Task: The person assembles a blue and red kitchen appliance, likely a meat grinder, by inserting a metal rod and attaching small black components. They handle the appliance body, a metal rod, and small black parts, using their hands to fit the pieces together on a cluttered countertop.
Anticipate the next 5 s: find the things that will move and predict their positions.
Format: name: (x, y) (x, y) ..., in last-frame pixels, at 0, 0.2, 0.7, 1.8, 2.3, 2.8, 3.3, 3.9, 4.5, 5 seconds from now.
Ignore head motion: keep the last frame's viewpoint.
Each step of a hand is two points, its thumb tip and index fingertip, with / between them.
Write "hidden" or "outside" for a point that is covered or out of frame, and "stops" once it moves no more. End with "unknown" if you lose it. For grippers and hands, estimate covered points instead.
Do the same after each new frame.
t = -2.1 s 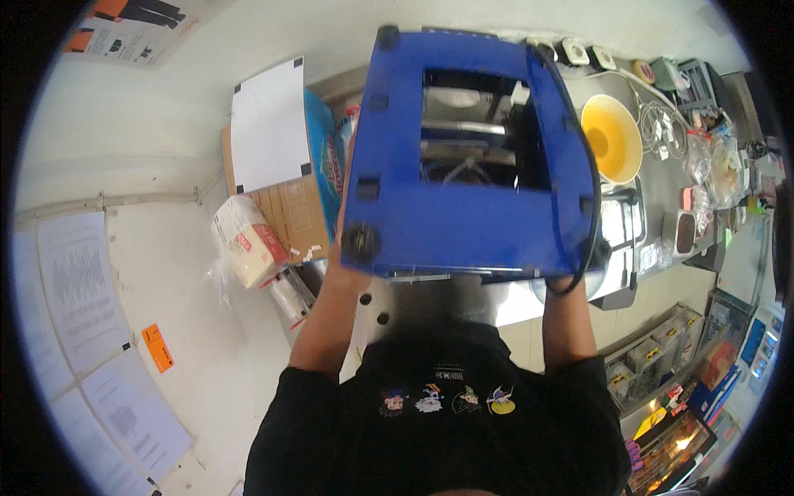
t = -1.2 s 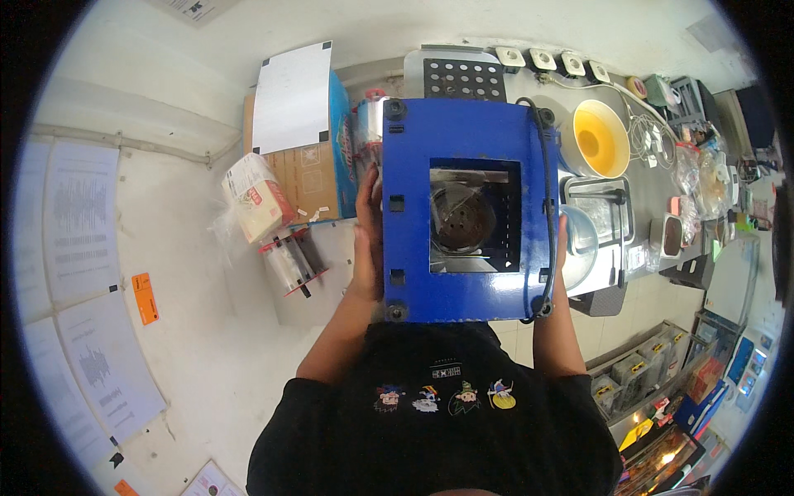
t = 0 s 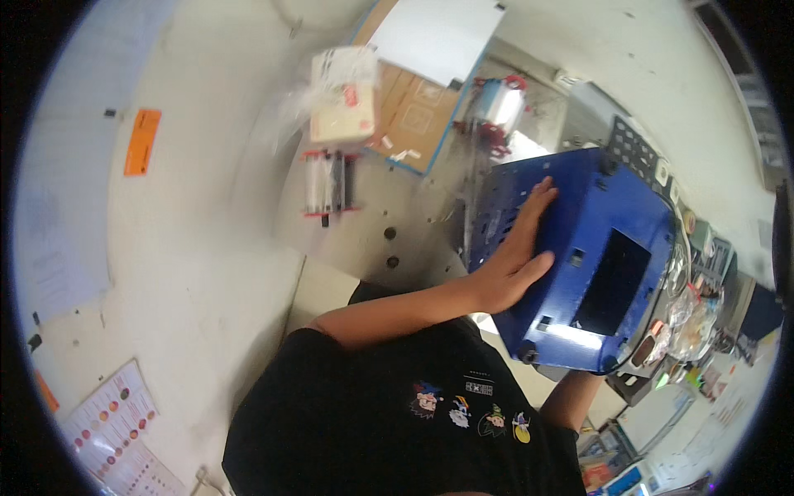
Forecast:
blue and red sealing machine: (577, 254) (578, 249) (581, 245) (570, 232) (583, 218) (557, 229) (542, 221) (582, 200) (576, 186) (557, 208)
left hand: (553, 258)/(540, 186) (573, 233)/(540, 181) (566, 294)/(561, 192) (511, 165)/(537, 172) (517, 143)/(543, 160) (519, 158)/(539, 168) (522, 174)/(531, 178) (504, 153)/(508, 156) (505, 145)/(509, 153) (545, 118)/(562, 139)
right hand: (627, 294)/(610, 276) (631, 297)/(614, 280) (624, 314)/(609, 299) (628, 255)/(617, 238) (628, 238)/(610, 220) (606, 262)/(592, 246) (580, 261)/(563, 243) (576, 257)/(581, 225) (589, 240)/(575, 207) (605, 198)/(584, 192)

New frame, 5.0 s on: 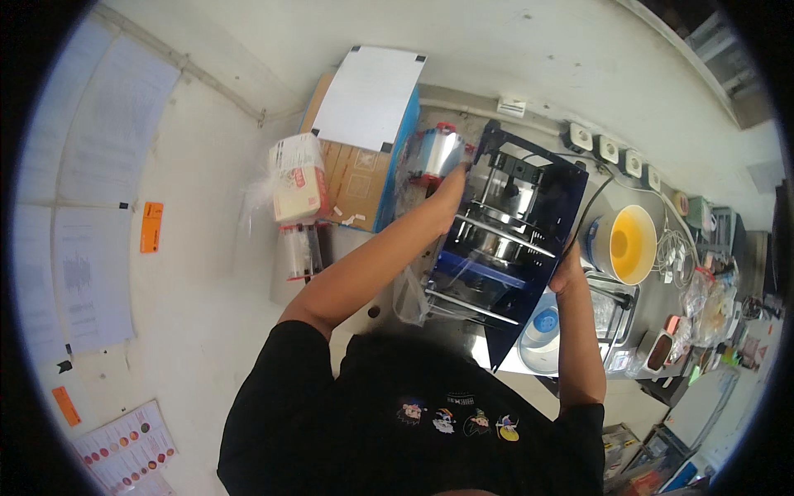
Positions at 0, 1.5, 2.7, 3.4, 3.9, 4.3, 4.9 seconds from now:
blue and red sealing machine: (506, 242) (541, 229) (520, 171) (534, 168) stops
small metal link piece: hidden (446, 294) (446, 294) (446, 294) (446, 294) (449, 292) (471, 314)
clear plastic film strip: (412, 279) (412, 279) (412, 279) (460, 163) (476, 206) (454, 164) (451, 193)
left hand: (475, 159)/(499, 174) (486, 196)/(467, 186) (487, 82)/(485, 92) (453, 110)/(442, 108) (458, 247)/(456, 243) (412, 188)/(401, 168) (429, 308)/(440, 301)
right hand: (560, 218)/(536, 219) (590, 261)/(598, 270) (475, 293)/(478, 284) (475, 277)/(481, 271) (475, 259)/(459, 255) (462, 283)/(470, 275) (464, 315)/(472, 318)

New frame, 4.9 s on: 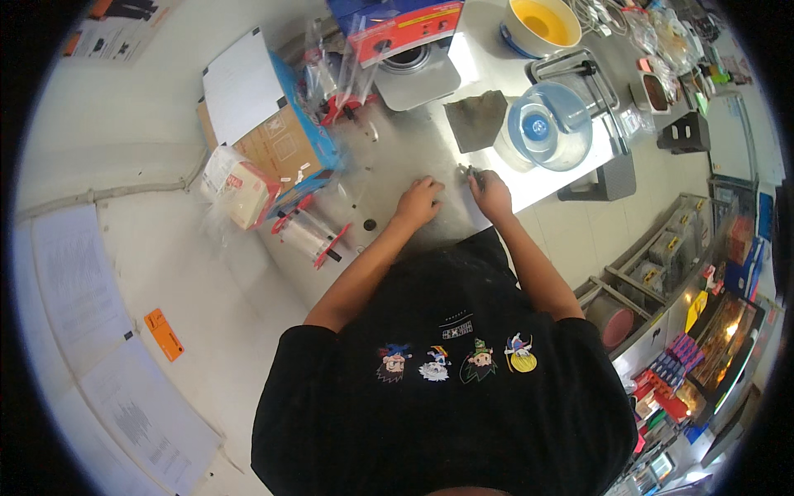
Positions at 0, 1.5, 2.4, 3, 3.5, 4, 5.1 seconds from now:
metal lever with black hub and grip: (608, 105) (608, 105) (633, 109) (677, 132) (664, 113) (667, 153) (650, 104)
grey metal shaft rod: (562, 73) (562, 73) (605, 65) (623, 75) (604, 44) (591, 69) (506, 127)
small metal link piece: (473, 175) (410, 176) (424, 201) (434, 220) stops
left hand: (435, 201)/(439, 188) (412, 176)/(401, 173) (631, 78)/(633, 58) (671, 95)/(663, 83) (637, 57)/(621, 58) (664, 74)/(648, 26) (589, 13)/(580, 49)
right hand: (468, 181)/(477, 180) (477, 137)/(477, 139) (631, 88)/(627, 86) (688, 93)/(676, 75) (686, 111)/(665, 112) (669, 119)/(647, 131) (636, 98)/(639, 96)

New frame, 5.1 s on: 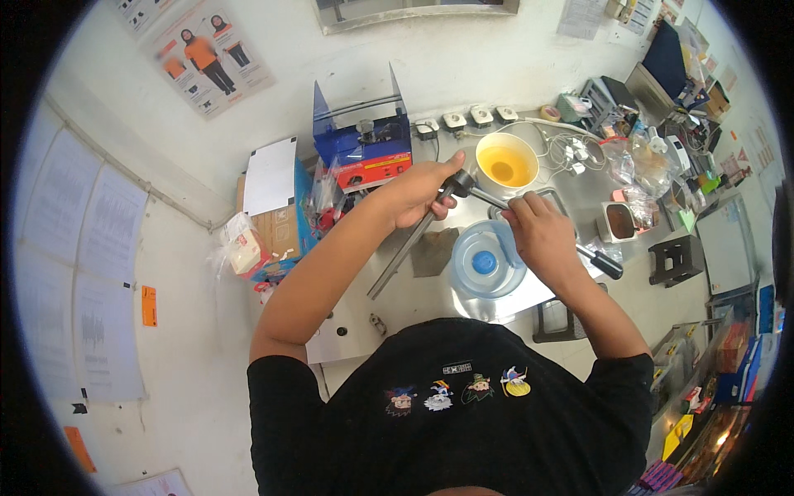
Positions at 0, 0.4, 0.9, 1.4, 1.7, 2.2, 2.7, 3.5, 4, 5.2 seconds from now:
metal lever with black hub and grip: (536, 218) (530, 213) (521, 227) (530, 254) (541, 259) (551, 251) (556, 252) (552, 246) (553, 245) (589, 270)
grey metal shaft rod: (407, 246) (407, 242) (420, 243) (443, 248) (461, 246) (479, 235) (481, 231) (483, 228) (483, 231) (455, 212)
left hand: (462, 151)/(461, 182) (459, 153)/(457, 180) (476, 161)/(470, 192) (489, 189)/(480, 212) (505, 204)/(498, 218) (520, 200)/(513, 213) (528, 199)/(516, 216) (529, 192)/(522, 210) (529, 187)/(522, 205) (473, 213)/(462, 195)
right hand: (510, 214)/(516, 212) (508, 210)/(506, 198) (506, 223)/(506, 222) (514, 245)/(515, 232) (525, 249)/(526, 240) (537, 237)/(540, 229) (540, 235)/(543, 228) (539, 237)/(539, 238) (535, 234)/(536, 231) (571, 249)/(576, 246)

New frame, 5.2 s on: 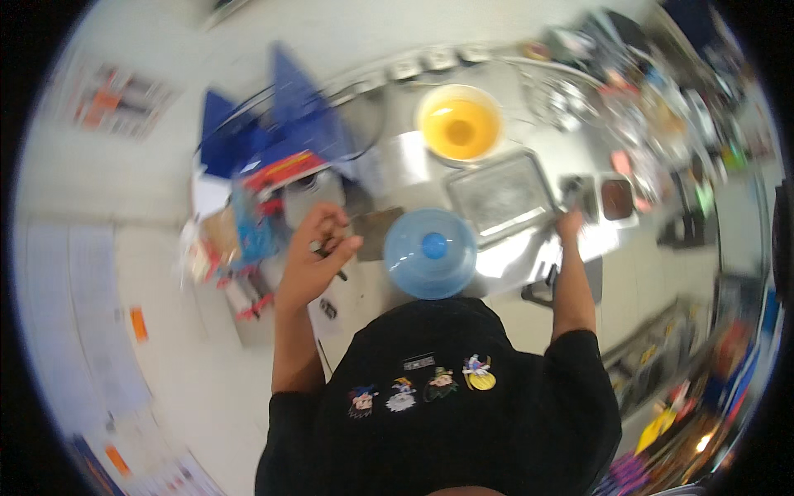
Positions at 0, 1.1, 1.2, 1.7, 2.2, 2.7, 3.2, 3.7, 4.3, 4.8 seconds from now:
metal lever with black hub and grip: (564, 236) (531, 226) stops
grey metal shaft rod: (328, 258) (361, 253) (355, 256) (350, 282) (346, 288) (347, 249) (308, 229) (344, 228) (439, 155) (452, 167)
left hand: (354, 252)/(336, 232) (242, 464)/(218, 414) (208, 486)/(180, 443) (243, 328)/(234, 312) (308, 328)/(299, 317) (304, 289)/(291, 257) (238, 233)/(243, 225) (297, 231)/(301, 224) (309, 339)/(298, 337) (287, 314)/(277, 309)
right hand: (542, 211)/(549, 206) (367, 259)/(366, 263) (366, 260)/(363, 263) (361, 293)/(362, 284) (357, 298)/(354, 288) (365, 267)/(359, 248) (380, 248)/(372, 202) (391, 231)/(378, 221) (463, 168)/(459, 160) (480, 183)/(478, 175)

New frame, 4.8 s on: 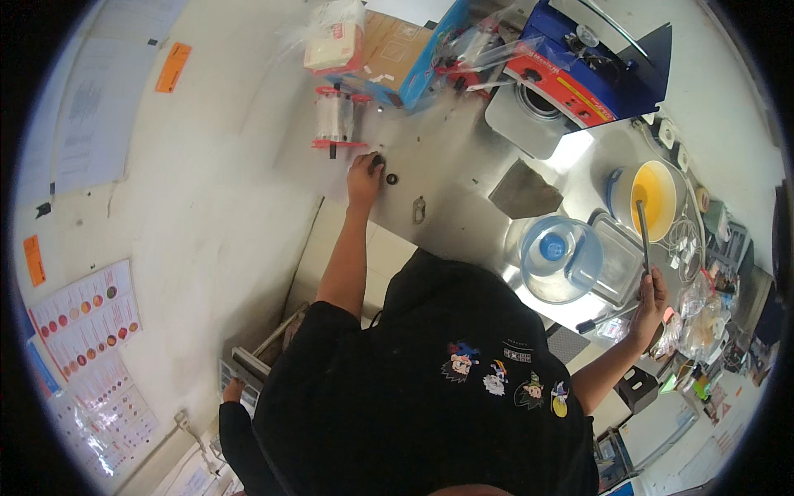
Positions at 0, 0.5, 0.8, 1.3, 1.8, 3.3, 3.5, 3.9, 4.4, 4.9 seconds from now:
grey metal shaft rod: (645, 246) (665, 238) (661, 207) (662, 178) (658, 146) (646, 103) stops
small round black part: (377, 161) (316, 146) (378, 102) (586, 56) (613, 45) stops
left hand: (383, 164)/(377, 150) (309, 155)/(313, 139) (368, 119)/(377, 93) (557, 76)/(560, 47) (592, 49)/(589, 38) (607, 61)/(604, 47) stops
right hand: (650, 278)/(648, 268) (660, 269)/(661, 259) (664, 240)/(665, 232) (670, 212)/(669, 205) (670, 181)/(668, 176) (657, 119)/(657, 112) stops

